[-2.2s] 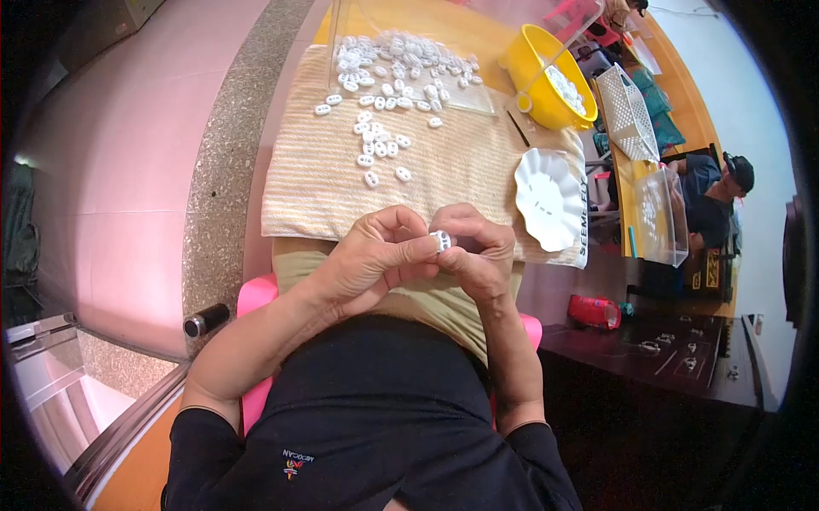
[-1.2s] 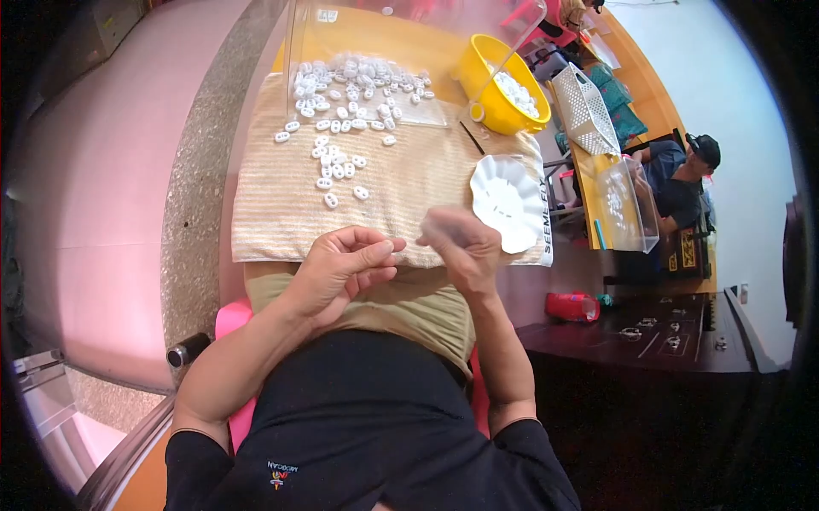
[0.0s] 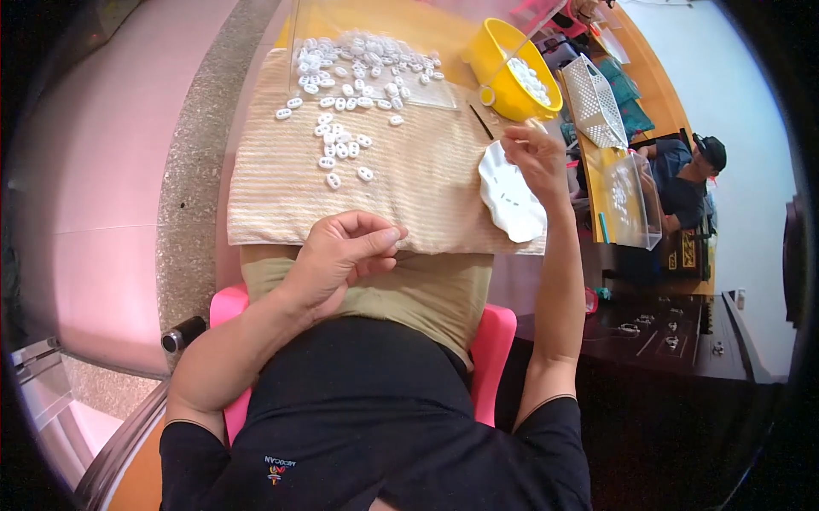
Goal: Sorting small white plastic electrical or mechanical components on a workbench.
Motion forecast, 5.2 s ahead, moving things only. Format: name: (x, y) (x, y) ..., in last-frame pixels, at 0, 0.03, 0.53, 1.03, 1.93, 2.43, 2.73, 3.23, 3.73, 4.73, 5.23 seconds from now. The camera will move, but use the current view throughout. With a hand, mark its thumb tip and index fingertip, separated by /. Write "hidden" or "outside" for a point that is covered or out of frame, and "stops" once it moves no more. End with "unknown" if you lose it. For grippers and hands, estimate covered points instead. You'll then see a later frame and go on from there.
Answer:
left hand: (391, 232)/(393, 231) (391, 232)/(393, 231) (395, 238)/(395, 236) (396, 234)/(398, 231) (397, 234)/(398, 232) (396, 239)/(399, 236) (394, 237)/(397, 236) (394, 237)/(397, 236) (395, 236)/(397, 234) (395, 244)/(398, 226) (402, 252)/(403, 240)
right hand: (502, 140)/(500, 135) (505, 143)/(503, 138) (407, 165)/(407, 154) (377, 147)/(374, 137) (405, 76)/(402, 68) (399, 69)/(396, 64) (410, 68)/(409, 66) (386, 74)/(387, 74) (395, 74)/(395, 72) (423, 223)/(422, 216) (517, 201)/(518, 187)

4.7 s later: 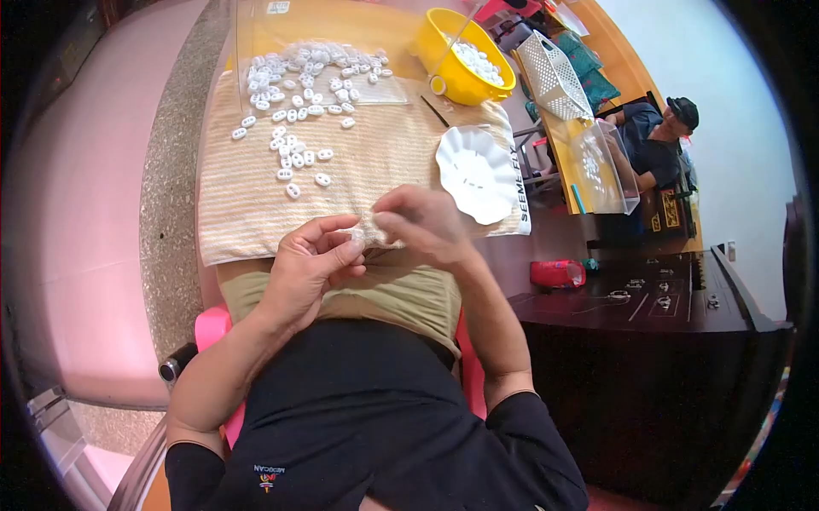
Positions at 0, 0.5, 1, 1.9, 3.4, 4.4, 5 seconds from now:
left hand: (354, 242)/(356, 225) (362, 249)/(362, 238) (363, 250)/(363, 242) (358, 247)/(362, 237) stops
right hand: (380, 218)/(380, 211) (479, 183)/(478, 168) (476, 186)/(473, 179) (378, 245)/(372, 242) (369, 243)/(366, 247) (375, 240)/(370, 240) (378, 239)/(374, 239)

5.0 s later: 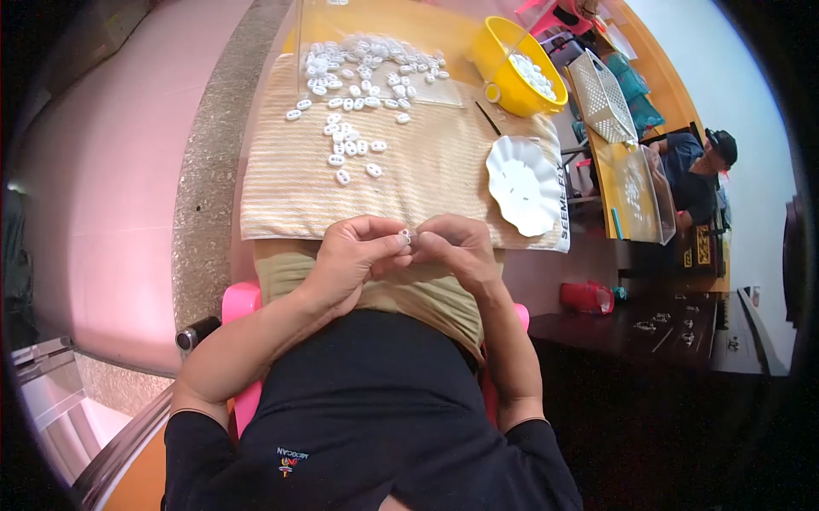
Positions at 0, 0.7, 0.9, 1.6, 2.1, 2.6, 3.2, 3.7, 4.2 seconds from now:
white oval cord-lock housing: (402, 118) (402, 119) (401, 119) (409, 135) stops
white oval cord-lock housing: (377, 146) (377, 146) (377, 146) (377, 146) (377, 146) (384, 158) (411, 177) (413, 196) (416, 187)
small white plastic plunger insert: (404, 236) (398, 225) (397, 222) (397, 224) (396, 222) (396, 222) (393, 220) (387, 216) (385, 218)
left hand: (401, 238)/(405, 231) (393, 228)/(397, 219) (392, 227)/(396, 218) (394, 229)/(397, 221) (391, 228)/(395, 219) (391, 226)/(394, 218) (387, 224)/(390, 217) (382, 220)/(385, 212) (381, 219)/(383, 215)
right hand: (424, 236)/(419, 236) (410, 121)/(415, 118) (406, 124)/(412, 120) (422, 137)/(423, 130) (395, 158)/(389, 148) (401, 168)/(388, 157) (419, 194)/(412, 173) (417, 211)/(411, 192) (418, 203)/(412, 190)

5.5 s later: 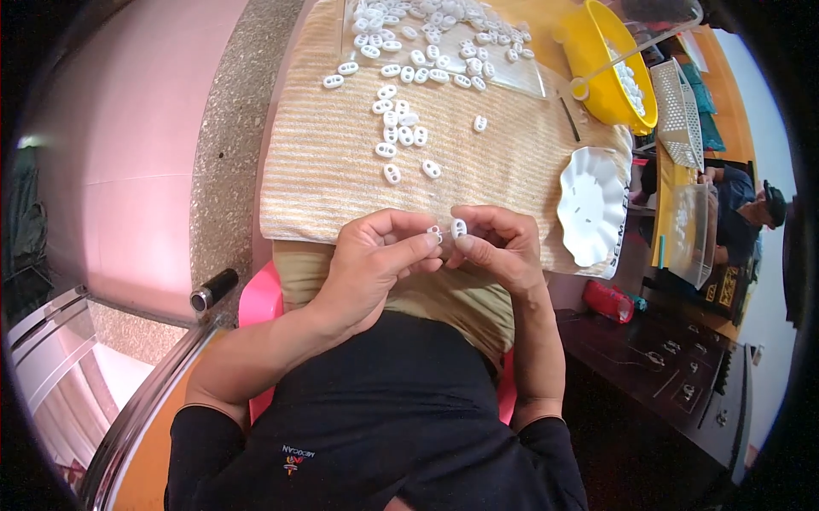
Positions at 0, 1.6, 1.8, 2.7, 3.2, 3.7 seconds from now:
white oval cord-lock housing: (459, 229) (449, 236) (449, 238) (459, 246) (457, 258) (475, 263)
small white plastic plunger insert: (435, 233) (437, 236) (437, 237) (450, 244) (450, 254) hidden
left hand: (428, 237)/(432, 225) (436, 240)/(442, 231) (435, 242)/(443, 230) (443, 245)/(450, 233) (445, 255)/(443, 252) (453, 263)/(451, 262)
right hand: (460, 240)/(452, 212) (453, 249)/(443, 222) (453, 250)/(442, 224) (461, 255)/(451, 227) (455, 273)/(450, 242) (472, 269)/(471, 256)

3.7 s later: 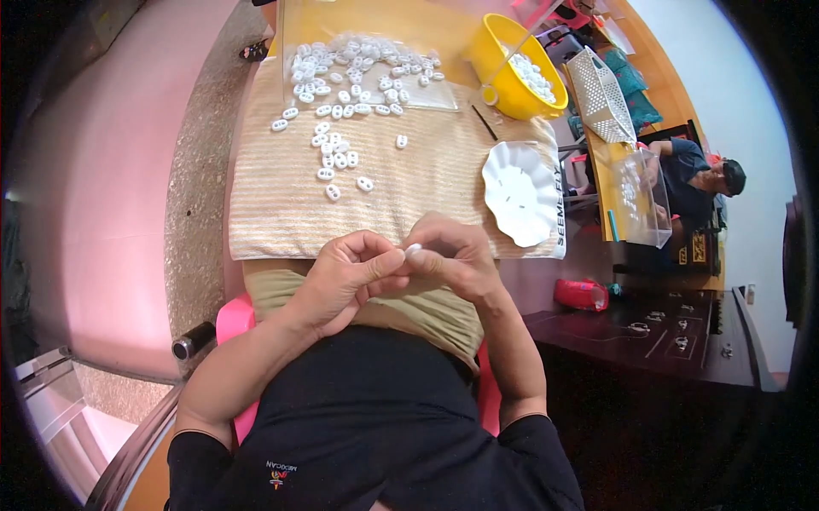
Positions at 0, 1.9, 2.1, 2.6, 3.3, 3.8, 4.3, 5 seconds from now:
small white plastic plunger insert: hidden hidden hidden hidden hidden hidden (376, 133) (393, 206)
left hand: (394, 253)/(393, 254) (396, 246)/(396, 244) (395, 246)/(395, 243) (396, 246)/(395, 245) (401, 252)/(401, 250) (401, 251)/(399, 250) (369, 221)/(372, 217) (387, 251)/(392, 242)
right hand: (413, 257)/(410, 247) (351, 150)/(353, 139) (351, 153)/(356, 145) (385, 120)/(385, 117) (362, 72)/(361, 69) (369, 74)/(370, 74) (382, 128)/(381, 131) (403, 259)/(403, 249)

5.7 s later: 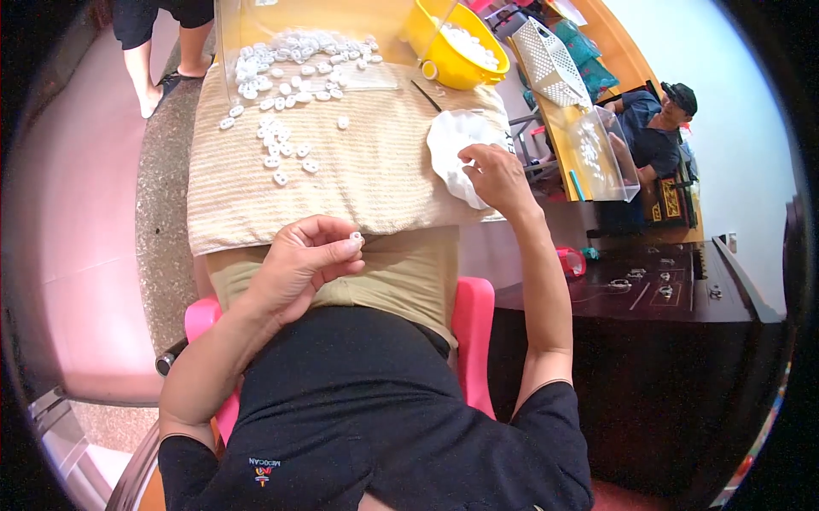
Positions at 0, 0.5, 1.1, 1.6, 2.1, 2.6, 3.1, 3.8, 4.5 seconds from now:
right hand: (471, 166)/(465, 157) (464, 158)/(461, 158) (470, 162)/(470, 158) (465, 178)/(469, 176) (403, 210)/(403, 205) (374, 230)/(369, 226) stops

